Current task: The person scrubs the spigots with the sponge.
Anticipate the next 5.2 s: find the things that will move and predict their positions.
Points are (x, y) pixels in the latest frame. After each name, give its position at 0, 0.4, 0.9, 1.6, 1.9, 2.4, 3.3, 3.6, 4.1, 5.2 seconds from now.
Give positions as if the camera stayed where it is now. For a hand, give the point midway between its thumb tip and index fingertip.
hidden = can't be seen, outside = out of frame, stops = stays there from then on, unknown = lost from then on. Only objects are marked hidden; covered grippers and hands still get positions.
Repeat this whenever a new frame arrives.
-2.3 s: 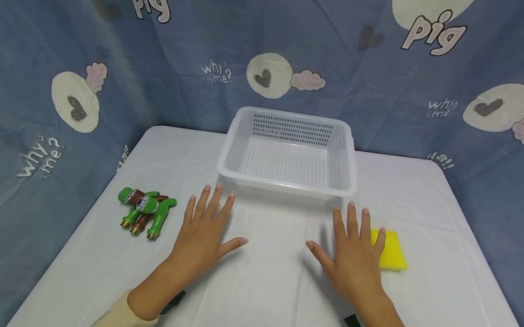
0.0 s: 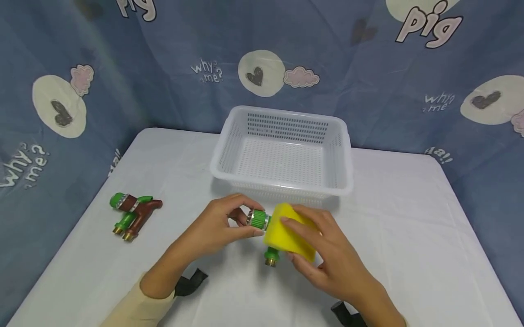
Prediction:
green spigot: (266, 226) (278, 221) (282, 216) (275, 215) (274, 217) (278, 223) (283, 232) (285, 226) stops
yellow sponge: (291, 233) (305, 199) (315, 197) (295, 194) (295, 208) (303, 219) (313, 219) (323, 213) (340, 205) (325, 210)
left hand: (253, 222) (260, 223) (260, 215) (257, 212) (258, 213) (260, 216) (264, 222) (265, 223) (268, 225) (270, 224)
right hand: (280, 235) (295, 219) (294, 221) (295, 221) (288, 228) (296, 220) (288, 221) (304, 213) (306, 210) (296, 216)

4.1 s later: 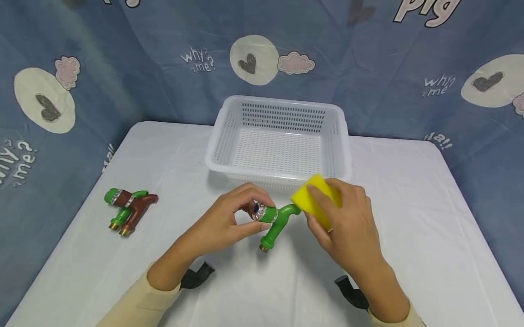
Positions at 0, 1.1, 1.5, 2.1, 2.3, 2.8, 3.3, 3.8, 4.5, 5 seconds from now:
yellow sponge: (315, 200) (303, 207) (319, 198) (306, 208) (316, 202) (304, 212) (311, 209) (312, 205) (316, 200) (310, 206)
right hand: (302, 201) (291, 208) (305, 200) (294, 211) (305, 205) (293, 215) (298, 209) (297, 208) (302, 205) (298, 211)

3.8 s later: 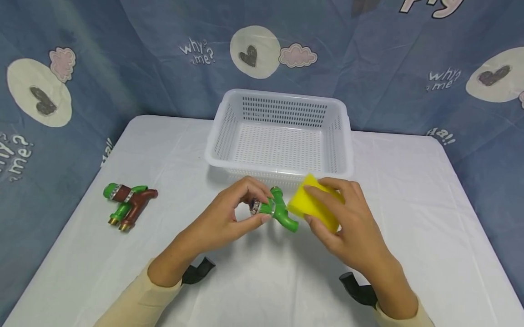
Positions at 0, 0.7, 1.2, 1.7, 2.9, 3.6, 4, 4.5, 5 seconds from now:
green spigot: (279, 211) (285, 215) (285, 218) (276, 214) (282, 227) (284, 233) (287, 220) (284, 213) (280, 212)
yellow sponge: (314, 202) (318, 197) (312, 203) (301, 215) (309, 212) (308, 209) (321, 200) (322, 199) (315, 203)
left hand: (260, 210) (264, 212) (264, 215) (265, 215) (271, 227) (273, 233) (267, 219) (259, 207) (257, 199)
right hand: (298, 205) (303, 202) (300, 208) (294, 216) (302, 213) (301, 211) (309, 200) (311, 206) (303, 206)

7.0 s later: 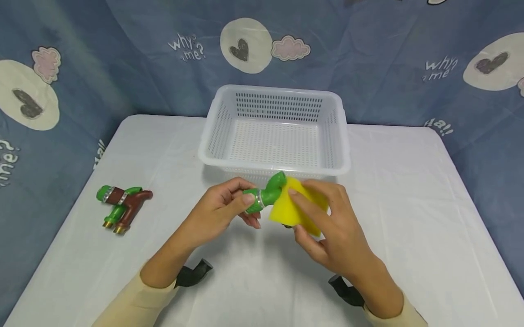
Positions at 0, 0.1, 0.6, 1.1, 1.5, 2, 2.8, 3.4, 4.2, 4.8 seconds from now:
green spigot: (269, 194) (269, 195) (267, 191) (267, 190) (267, 193) (265, 191) (267, 193) (265, 190) (269, 193) (272, 205)
yellow sponge: (297, 206) (299, 206) (297, 211) (294, 224) (293, 211) (295, 215) (298, 218) (299, 221) (287, 232) (307, 205)
left hand: (250, 196) (248, 195) (243, 194) (241, 192) (244, 195) (241, 193) (242, 194) (238, 190) (247, 193) (257, 207)
right hand: (285, 208) (286, 208) (286, 214) (286, 224) (283, 214) (282, 220) (281, 225) (285, 222) (271, 235) (294, 211)

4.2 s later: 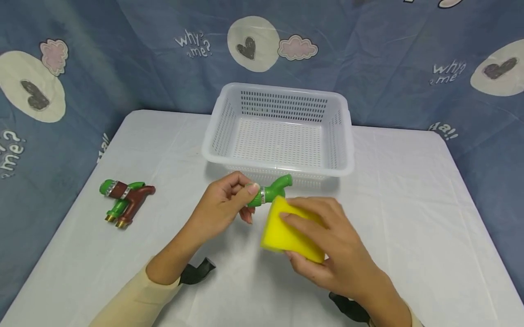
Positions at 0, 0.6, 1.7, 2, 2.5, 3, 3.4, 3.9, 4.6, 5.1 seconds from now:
green spigot: (273, 192) (276, 204) (276, 197) (270, 206) (282, 209) (284, 213) (281, 224) (281, 222) (281, 214) (283, 209)
yellow sponge: (292, 231) (312, 205) (304, 210) (294, 215) (313, 205) (320, 199) (304, 210) (310, 208) (320, 204) (320, 205)
left hand: (250, 191) (261, 206) (261, 204) (264, 211) (261, 210) (263, 215) (268, 223) (268, 224) (269, 217) (267, 217)
right hand: (276, 234) (299, 211) (290, 212) (281, 221) (300, 210) (309, 205) (296, 216) (300, 212) (308, 209) (309, 208)

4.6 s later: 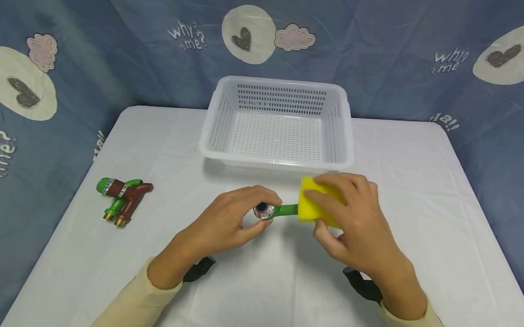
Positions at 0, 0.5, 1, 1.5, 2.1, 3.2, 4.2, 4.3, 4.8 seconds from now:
green spigot: (279, 211) (281, 206) (287, 210) (291, 214) (289, 213) (284, 217) (284, 210) (284, 210) (281, 198)
yellow sponge: (318, 201) (319, 201) (317, 197) (324, 210) (318, 211) (313, 213) (312, 209) (315, 208) (320, 202)
left hand: (267, 214) (265, 214) (267, 214) (268, 220) (265, 219) (258, 219) (255, 212) (254, 212) (257, 195)
right hand: (306, 206) (307, 205) (305, 199) (312, 211) (303, 213) (299, 215) (299, 210) (302, 208) (312, 199)

